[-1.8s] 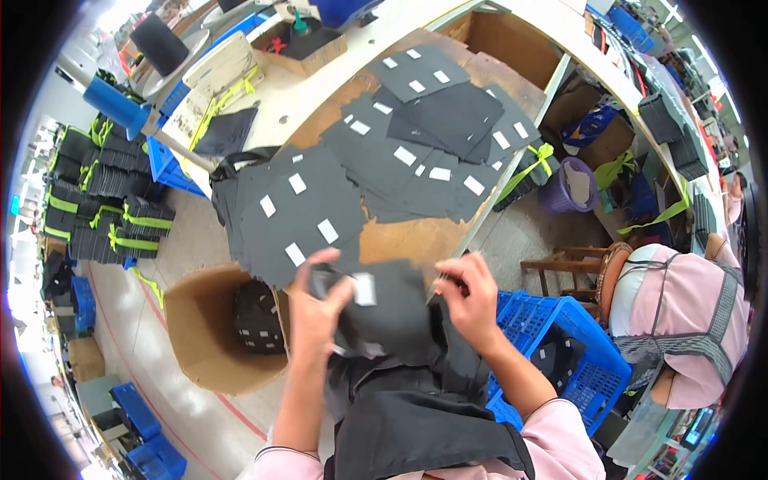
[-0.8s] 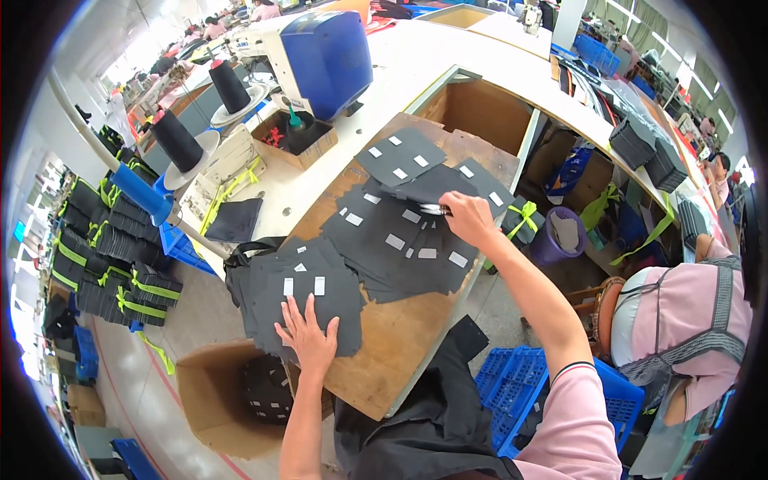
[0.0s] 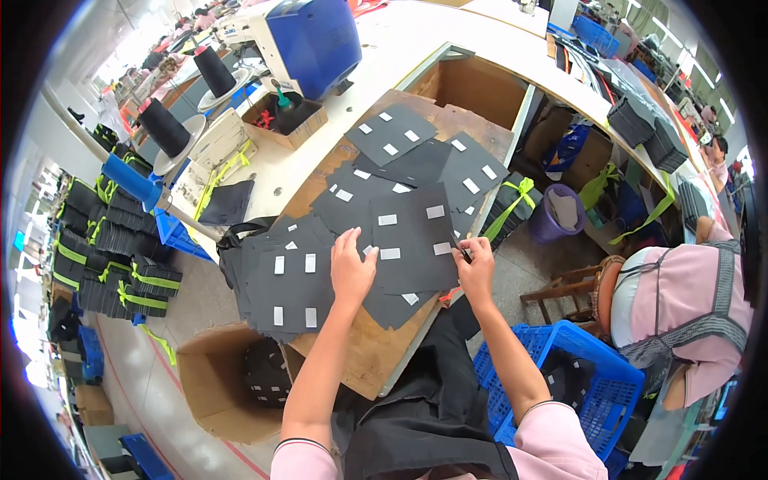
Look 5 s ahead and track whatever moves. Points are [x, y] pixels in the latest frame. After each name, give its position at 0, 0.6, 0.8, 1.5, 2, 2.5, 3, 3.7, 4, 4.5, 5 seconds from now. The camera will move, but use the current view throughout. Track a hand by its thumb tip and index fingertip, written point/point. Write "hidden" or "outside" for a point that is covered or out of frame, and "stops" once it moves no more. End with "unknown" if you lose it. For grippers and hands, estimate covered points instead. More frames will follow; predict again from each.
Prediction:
metal thread snips: [462, 251] [464, 324] [446, 317] [405, 371] [436, 359] [429, 351] [412, 373] [432, 387] [456, 326] [409, 346] [401, 371]
black fabric panel with white tabs: [414, 236] [409, 385] [403, 389] [390, 393] [389, 389] [382, 396] [387, 393] [368, 377] [398, 332] [384, 378] [371, 398]
left hand: [374, 250]/[358, 230] [388, 358]/[392, 328] [389, 366]/[389, 353] [381, 373]/[373, 343] [367, 369]/[375, 353] [386, 368]/[390, 366] [390, 379]/[390, 369] [363, 358]/[360, 342] [339, 376]/[310, 345] [396, 371]/[391, 353] [374, 379]/[374, 370]
right hand: [460, 249]/[463, 246] [453, 337]/[455, 331] [450, 319]/[447, 310] [416, 378]/[409, 366] [430, 369]/[428, 343] [422, 363]/[430, 340] [415, 379]/[413, 364] [421, 375]/[413, 367] [440, 327]/[442, 326] [404, 353]/[402, 338] [403, 377]/[397, 362]

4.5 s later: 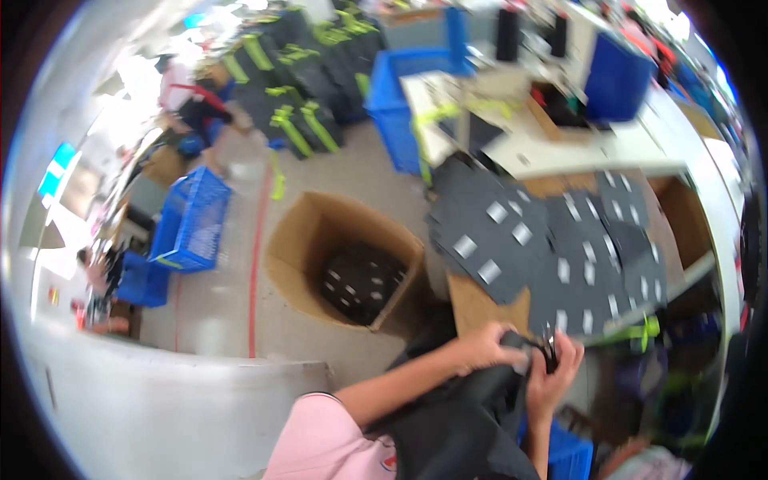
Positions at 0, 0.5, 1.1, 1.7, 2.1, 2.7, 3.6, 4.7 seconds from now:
metal thread snips: [550, 349] [523, 363] [556, 347] [531, 376] [524, 368] [580, 342] [537, 385] [543, 372]
black fabric panel with white tabs: [518, 358] [492, 366] [498, 368] [501, 369] [504, 369] [485, 243] stops
black fabric panel with white tabs: [569, 289] [569, 289] [569, 289] [569, 289] [569, 289] [569, 289] [532, 331] [503, 368]
left hand: [522, 360]/[523, 345] [504, 353]/[504, 346] [503, 350]/[511, 340] [508, 342]/[497, 330] [509, 345]/[499, 333] [468, 209]/[447, 175] [528, 300]/[542, 276] [531, 355]/[543, 332]
right hand: [541, 351]/[552, 339] [517, 370]/[530, 354] [540, 351]/[551, 326] [519, 380]/[540, 366] [521, 377]/[533, 364] [568, 335]/[588, 329] [529, 376]/[531, 373] [538, 380]/[553, 366]

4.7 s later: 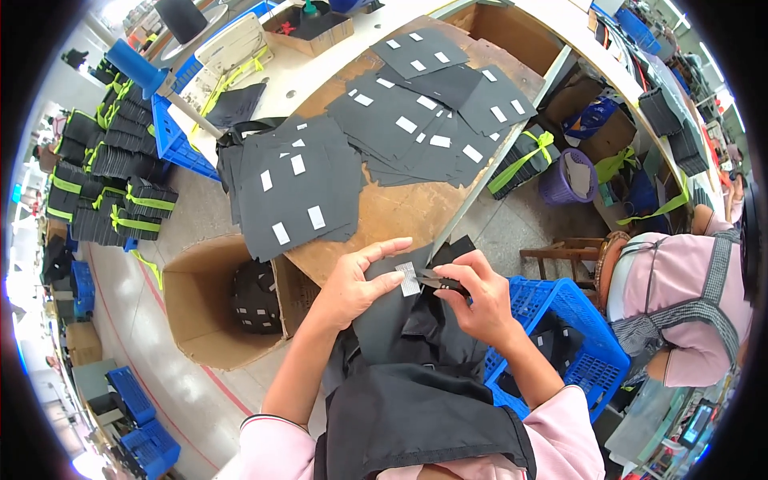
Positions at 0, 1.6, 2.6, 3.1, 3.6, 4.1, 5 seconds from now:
metal thread snips: [437, 282] [454, 263] [437, 277] [466, 264] [461, 266] [436, 285] [443, 290]
black fabric panel with white tabs: [390, 306] [414, 300] [408, 304] [399, 267] [420, 307] [406, 304] [416, 303]
left hand: [405, 277]/[407, 243] [414, 291]/[410, 276] [407, 283]/[413, 274] [360, 254]/[358, 242] [422, 293]/[417, 271] [415, 292]/[411, 278] [409, 275]/[400, 261]
right hand: [440, 291]/[442, 270] [438, 278]/[447, 275] [446, 288]/[446, 272] [446, 276]/[445, 270] [437, 295]/[439, 278] [437, 293]/[445, 277] [446, 299]/[453, 277]

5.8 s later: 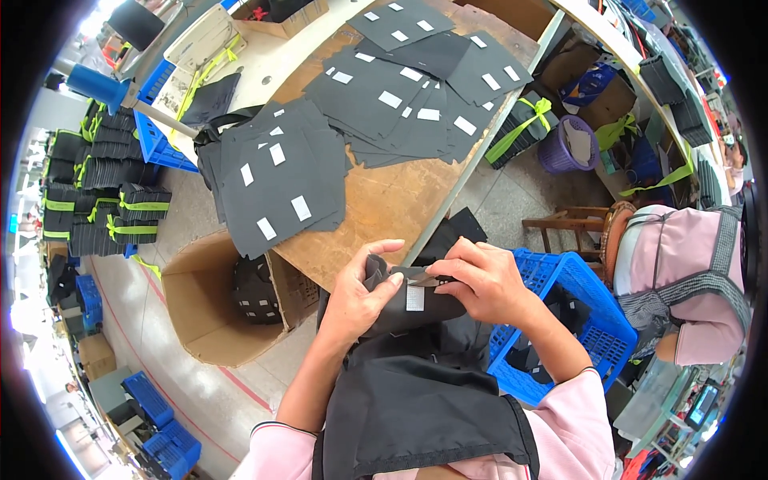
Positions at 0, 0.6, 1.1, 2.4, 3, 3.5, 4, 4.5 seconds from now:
metal thread snips: [428, 281] [437, 288] [438, 263] [389, 57] [415, 191] [451, 182] [435, 271] [439, 275]
black fabric panel with white tabs: [410, 302] [413, 304] [385, 277] [281, 178] stops
black fabric panel with white tabs: [436, 54] [436, 54] [436, 54] [441, 30] [450, 126] [434, 243] [396, 309] [392, 312]
black fabric panel with white tabs: [398, 22] [398, 22] [398, 22] [398, 22] [387, 102] stops
left hand: [402, 278]/[398, 246] [406, 282]/[404, 247] [374, 249]/[360, 218] [324, 203]/[304, 173] [372, 158]/[375, 142] [402, 210]/[398, 191] [385, 255]/[386, 249] [387, 261]/[381, 240]
right hand: [443, 290]/[439, 269] [452, 293]/[444, 281] [443, 272]/[441, 253] [404, 53]/[406, 51] [432, 185]/[429, 179] [446, 195]/[447, 184] [430, 275]/[439, 249] [435, 281]/[437, 264]

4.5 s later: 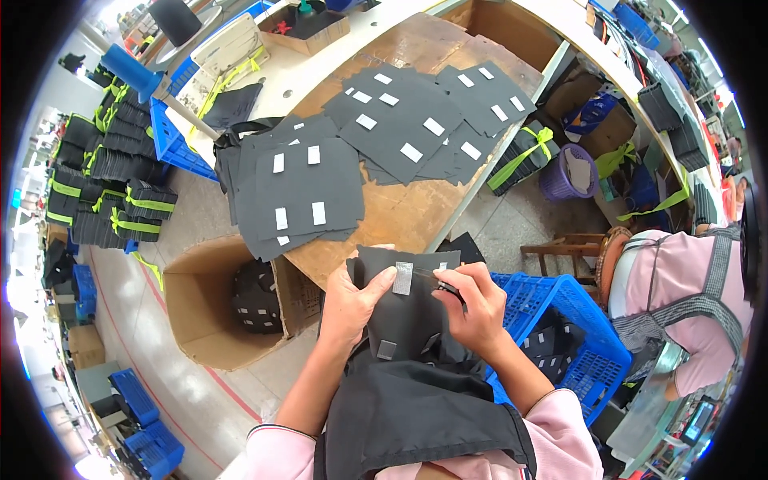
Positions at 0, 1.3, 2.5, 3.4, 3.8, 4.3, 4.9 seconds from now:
metal thread snips: [442, 284] [442, 277] [464, 270] [430, 275] [454, 268] [439, 267] [443, 272]
black fabric panel with white tabs: [403, 306] [398, 311] [394, 245] [406, 290] [397, 293] [403, 293] [403, 290]
left hand: [395, 269]/[390, 250] [387, 278]/[387, 267] [355, 268]/[262, 240] [413, 282]/[408, 272] [393, 279]/[390, 269] [394, 274]/[386, 262] [391, 268]/[377, 259]
right hand: [438, 290]/[441, 273] [433, 285]/[442, 263] [442, 278]/[444, 268] [435, 286]/[438, 266] [440, 276]/[446, 251] [430, 270]/[443, 255] [441, 282]/[445, 266]

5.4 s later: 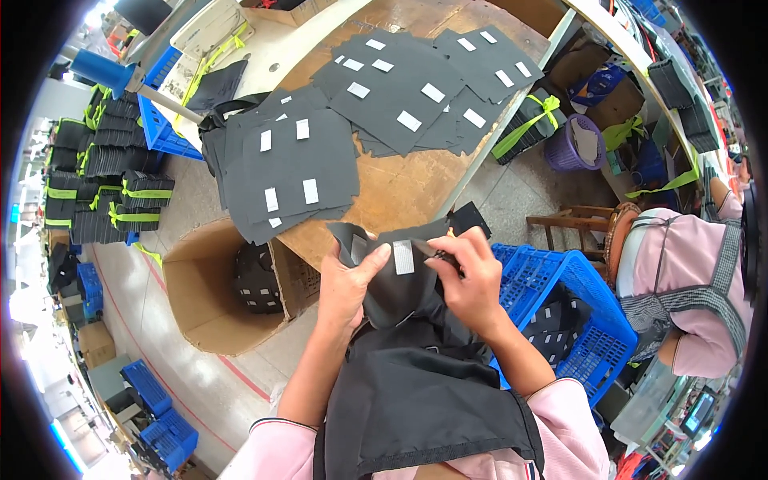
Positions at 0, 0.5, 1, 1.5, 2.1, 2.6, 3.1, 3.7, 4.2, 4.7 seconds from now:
metal thread snips: [434, 253] [465, 237] [453, 209] [399, 189] [360, 186] [365, 185] [409, 213] [448, 155] [405, 160] [399, 173]
black fabric panel with white tabs: [394, 276] [376, 251] [343, 206] [296, 157] [280, 159] [274, 165] [190, 287] [247, 271] stops
black fabric panel with white tabs: [396, 92] [396, 92] [396, 92] [396, 92] [396, 92] [396, 92] [396, 92] [396, 92] [398, 96] [372, 227]
stack of black fabric panels: [282, 162] [282, 162] [282, 162] [282, 162] [270, 166] [266, 171] [192, 285] [248, 274] stops
left hand: [388, 247]/[372, 235] [330, 227]/[337, 221] [298, 189]/[296, 177] [246, 162]/[214, 175] [256, 176]/[228, 171] [253, 190]/[239, 175] [185, 310]/[176, 304] [281, 198]/[257, 173] [368, 115]/[339, 102] [355, 209]/[362, 187]
right hand: [434, 259]/[439, 245] [441, 252]/[435, 247] [434, 216]/[426, 203] [384, 193]/[379, 169] [359, 191]/[349, 167] [360, 189]/[351, 169] [394, 217]/[384, 207] [433, 150]/[426, 152] [409, 165]/[407, 140] [382, 197]/[361, 156]

